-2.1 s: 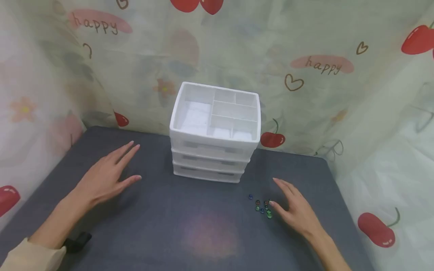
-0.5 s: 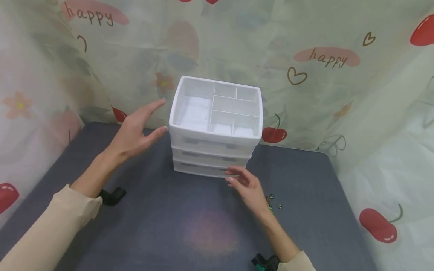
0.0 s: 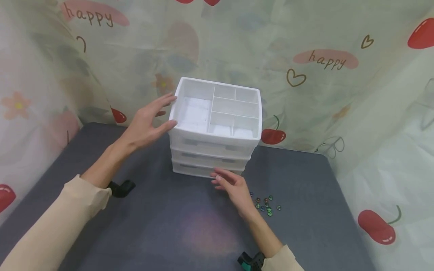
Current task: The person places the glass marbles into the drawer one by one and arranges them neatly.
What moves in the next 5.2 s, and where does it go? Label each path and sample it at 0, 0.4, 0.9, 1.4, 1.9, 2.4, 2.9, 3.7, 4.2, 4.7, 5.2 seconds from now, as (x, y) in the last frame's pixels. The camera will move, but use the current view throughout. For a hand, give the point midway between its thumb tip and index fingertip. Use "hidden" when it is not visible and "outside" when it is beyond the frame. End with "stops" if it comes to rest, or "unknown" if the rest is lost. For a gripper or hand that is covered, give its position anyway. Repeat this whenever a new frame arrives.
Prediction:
clear plastic drawer: (209, 157) (209, 157) (209, 157) (210, 156) (210, 157) (209, 162) (209, 167) (208, 173) (207, 177) (205, 183) (205, 184)
right hand: (215, 171) (213, 167) (210, 163) (208, 160) (207, 161) (206, 167) (207, 173) (206, 183) (204, 189) (202, 197) (203, 199)

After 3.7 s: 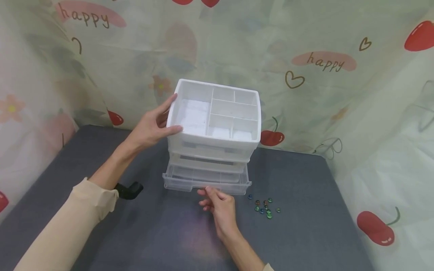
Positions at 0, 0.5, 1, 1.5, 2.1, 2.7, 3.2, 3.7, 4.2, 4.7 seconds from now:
clear plastic drawer: (207, 176) (206, 180) (204, 186) stops
right hand: (205, 185) (203, 192) (201, 200) (202, 203) (202, 203) (203, 209) (214, 215) (233, 214) (249, 211) (262, 206)

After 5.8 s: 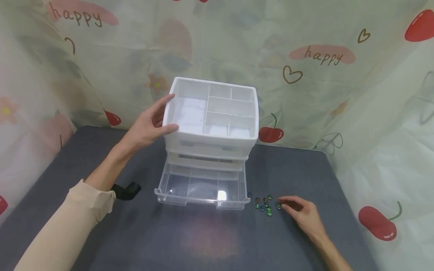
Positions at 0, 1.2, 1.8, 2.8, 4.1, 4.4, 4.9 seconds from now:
olive glass marble: (279, 207) (278, 206) (281, 201) (275, 177) (233, 168) (220, 167) (206, 165)
right hand: (279, 200) (274, 202) (277, 197) (272, 176) (233, 168) (221, 167) (207, 165)

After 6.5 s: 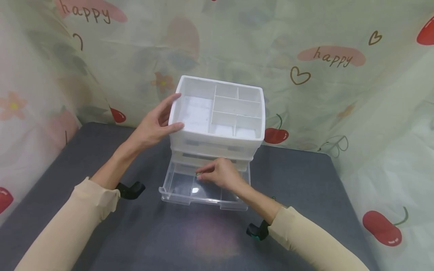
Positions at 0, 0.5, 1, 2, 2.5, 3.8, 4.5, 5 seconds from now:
olive glass marble: (198, 175) (199, 175) (185, 178) (185, 178) hidden hidden hidden hidden
right hand: (198, 174) (198, 175) (198, 173) (211, 169) (224, 171) (266, 177) (275, 186) (275, 191)

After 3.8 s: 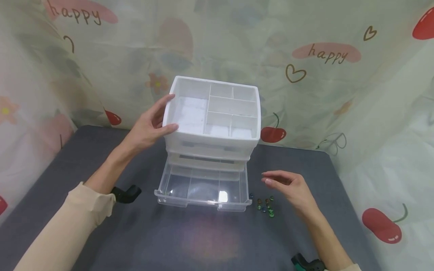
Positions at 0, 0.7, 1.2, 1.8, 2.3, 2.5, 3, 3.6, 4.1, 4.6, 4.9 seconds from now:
green glass marble: (272, 199) (272, 199) (272, 199) (272, 197) (272, 197) (272, 195) (276, 192) (275, 186) (273, 181) (265, 175) (260, 173)
right hand: (263, 177) (273, 185) (273, 190) (269, 194) (269, 194) (269, 192) (273, 190) (271, 185) (270, 180) (263, 174) (259, 171)

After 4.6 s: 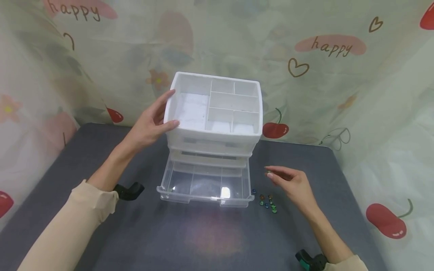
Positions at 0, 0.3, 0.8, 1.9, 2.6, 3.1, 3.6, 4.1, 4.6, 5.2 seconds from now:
green glass marble: (267, 172) (263, 169) (256, 165) (221, 160) (206, 161) (204, 167) (200, 173) (200, 174) (198, 177) (212, 194)
right hand: (265, 171) (261, 168) (253, 165) (220, 161) (205, 162) (202, 168) (200, 173) (200, 175) (200, 174) (200, 171)

